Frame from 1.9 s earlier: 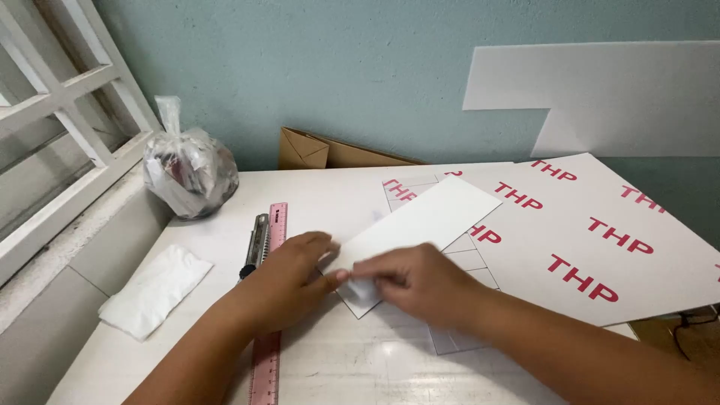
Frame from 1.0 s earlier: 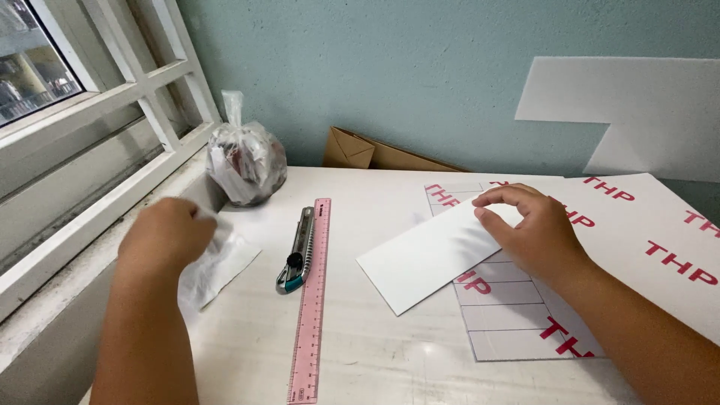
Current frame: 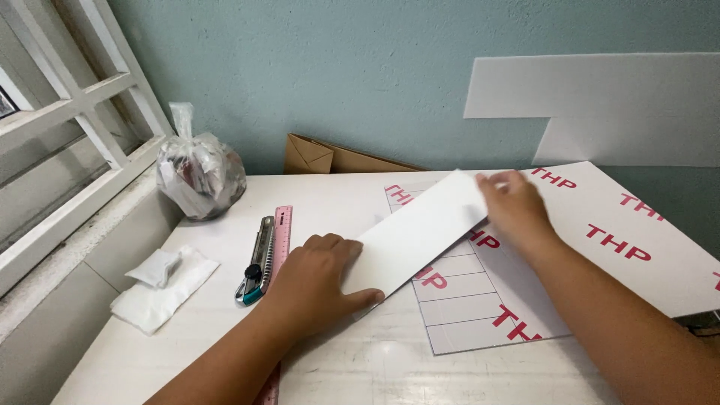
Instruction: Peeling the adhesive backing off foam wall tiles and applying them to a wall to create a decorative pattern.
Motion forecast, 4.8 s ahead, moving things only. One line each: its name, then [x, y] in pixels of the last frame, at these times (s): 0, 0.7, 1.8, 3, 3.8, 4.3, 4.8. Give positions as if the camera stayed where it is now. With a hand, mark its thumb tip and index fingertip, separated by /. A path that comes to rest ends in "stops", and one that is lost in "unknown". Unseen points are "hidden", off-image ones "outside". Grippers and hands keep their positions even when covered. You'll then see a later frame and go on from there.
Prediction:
white rectangular foam tile: [414, 239] [429, 173] [691, 3] outside outside outside outside
left hand: [378, 294]/[357, 249] [355, 261]/[339, 191] [521, 75]/[563, 11] [587, 9]/outside [587, 19]/outside [578, 22]/outside [580, 28]/outside
right hand: [479, 177]/[493, 180] [523, 152]/[537, 155] outside outside outside outside outside

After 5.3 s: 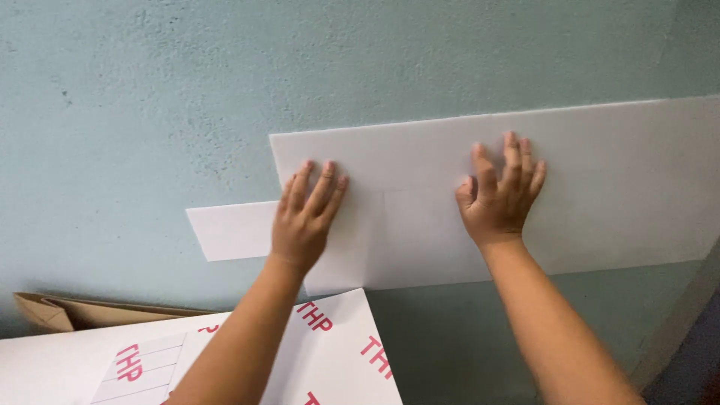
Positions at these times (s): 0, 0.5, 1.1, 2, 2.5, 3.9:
white rectangular foam tile: [371, 158] [370, 157] [383, 160] [390, 162] [387, 163] [377, 159]
large foam sheet with red THP print: [281, 366] [281, 366] [251, 404] outside [341, 293] [341, 293]
left hand: [331, 201]/[349, 180] [341, 213]/[345, 179] [370, 363]/[342, 309] outside/[193, 373] [346, 254]/[344, 190] [430, 205]/[425, 157]
right hand: [470, 180]/[476, 150] [437, 196]/[432, 161] [439, 200]/[438, 169] [390, 241]/[390, 194] [425, 232]/[421, 180] [437, 210]/[451, 163]

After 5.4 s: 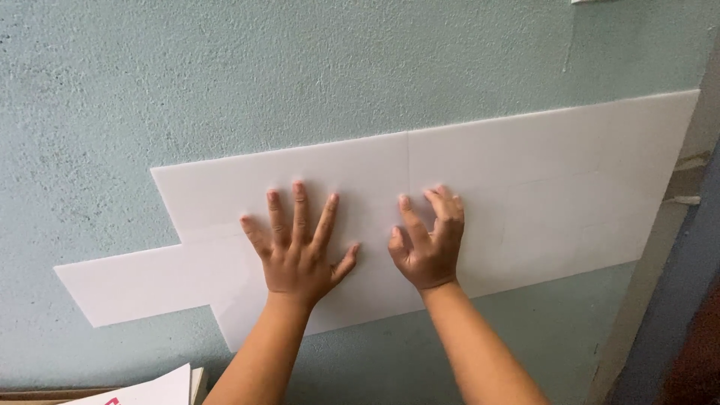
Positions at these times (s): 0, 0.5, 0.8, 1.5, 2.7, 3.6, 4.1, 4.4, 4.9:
white rectangular foam tile: [287, 187] [285, 187] [284, 185] [283, 185] [259, 179] [282, 185] stops
left hand: [352, 245]/[336, 196] [350, 246]/[342, 200] [356, 245]/[347, 199] [365, 246]/[336, 194] [336, 244]/[306, 190] [276, 250]/[238, 206] [241, 234]/[214, 196] [210, 230]/[193, 196] [205, 220]/[199, 196]
right hand: [395, 227]/[400, 200] [397, 228]/[409, 206] [400, 228]/[407, 203] [402, 230]/[418, 206] [401, 230]/[412, 198] [397, 229]/[400, 197] [412, 166]/[435, 129] [412, 175]/[413, 131] [397, 178]/[421, 128]

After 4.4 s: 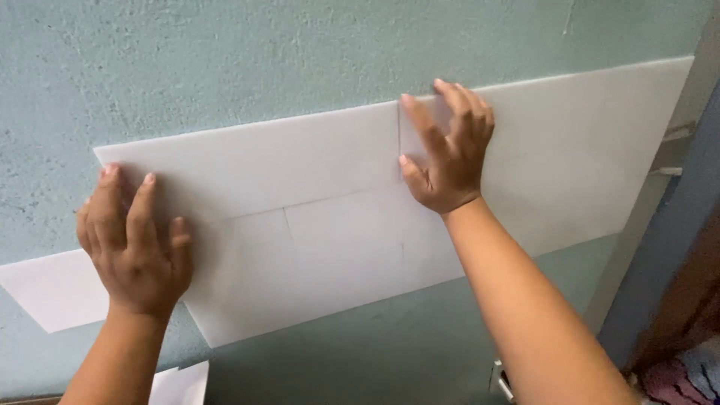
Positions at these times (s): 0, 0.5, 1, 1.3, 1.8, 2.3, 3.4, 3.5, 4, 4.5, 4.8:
white rectangular foam tile: [257, 165] [260, 162] [261, 163] [263, 163] [266, 165] [271, 168] outside outside outside [68, 244] [224, 176]
left hand: [173, 220]/[150, 181] [167, 208]/[157, 181] [165, 214]/[132, 184] [147, 223]/[111, 184] [174, 208]/[114, 178] [186, 210]/[102, 175] unknown
right hand: [405, 150]/[407, 100] [388, 154]/[415, 97] [402, 153]/[420, 101] [407, 152]/[419, 101] [390, 155]/[422, 103] [389, 159]/[400, 100] outside outside outside [259, 223]/[268, 88] [373, 133]/[367, 103]

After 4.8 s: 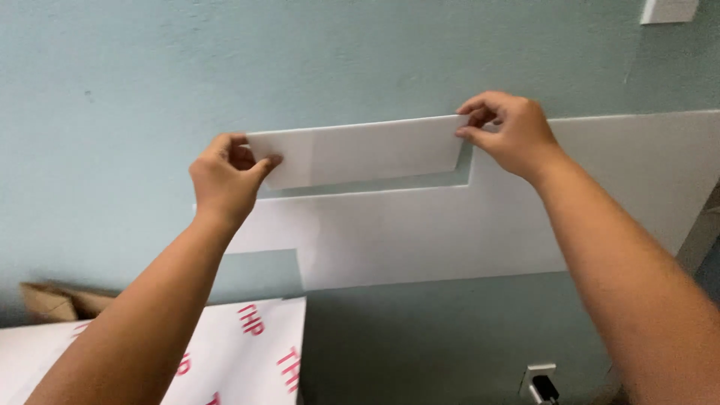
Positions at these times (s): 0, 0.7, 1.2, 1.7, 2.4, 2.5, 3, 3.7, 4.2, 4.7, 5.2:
white rectangular foam tile: [358, 154] [377, 160] [377, 157] [384, 157] [379, 157] [381, 159] [381, 157] [375, 158] stops
left hand: [277, 164]/[252, 142] [296, 164]/[269, 136] [299, 165]/[294, 146] [304, 167]/[298, 149] [295, 194]/[291, 159] [296, 194]/[294, 160] [312, 202]/[335, 186] [429, 216]/[449, 177] [425, 218]/[435, 172] [424, 219]/[435, 172] [436, 219]/[435, 175]
right hand: [462, 136]/[461, 115] [470, 142]/[472, 122] [471, 170]/[488, 138] [478, 177]/[474, 145] [474, 177]/[469, 145] [475, 177]/[470, 145] [474, 180]/[470, 145] [477, 179]/[481, 143] [437, 205]/[454, 165] [436, 186]/[450, 143] [415, 180]/[426, 142]

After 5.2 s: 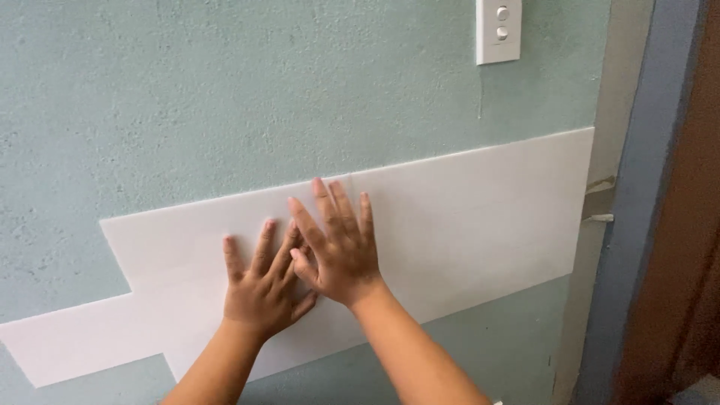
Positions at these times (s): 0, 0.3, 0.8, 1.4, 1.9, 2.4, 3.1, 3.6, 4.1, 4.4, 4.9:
white rectangular foam tile: [234, 232] [236, 230] [236, 232] [246, 228] [250, 225] [246, 226] [239, 228] [240, 229] [243, 229] [229, 215] outside
left hand: [323, 287]/[310, 238] [316, 285]/[315, 234] [316, 286]/[313, 236] [277, 302]/[250, 249] [274, 301]/[243, 251] [274, 300]/[257, 253] [304, 290]/[285, 239] [335, 266]/[323, 221] [299, 251]/[284, 187] [277, 227]/[261, 179] outside
right hand: [291, 247]/[291, 204] [294, 267]/[303, 220] [318, 258]/[321, 210] [320, 257]/[324, 210] [322, 256]/[328, 213] [354, 248]/[366, 222] [341, 250]/[348, 219] [348, 253]/[360, 220] [350, 250]/[361, 220] [343, 257]/[363, 222] [327, 263]/[338, 253]

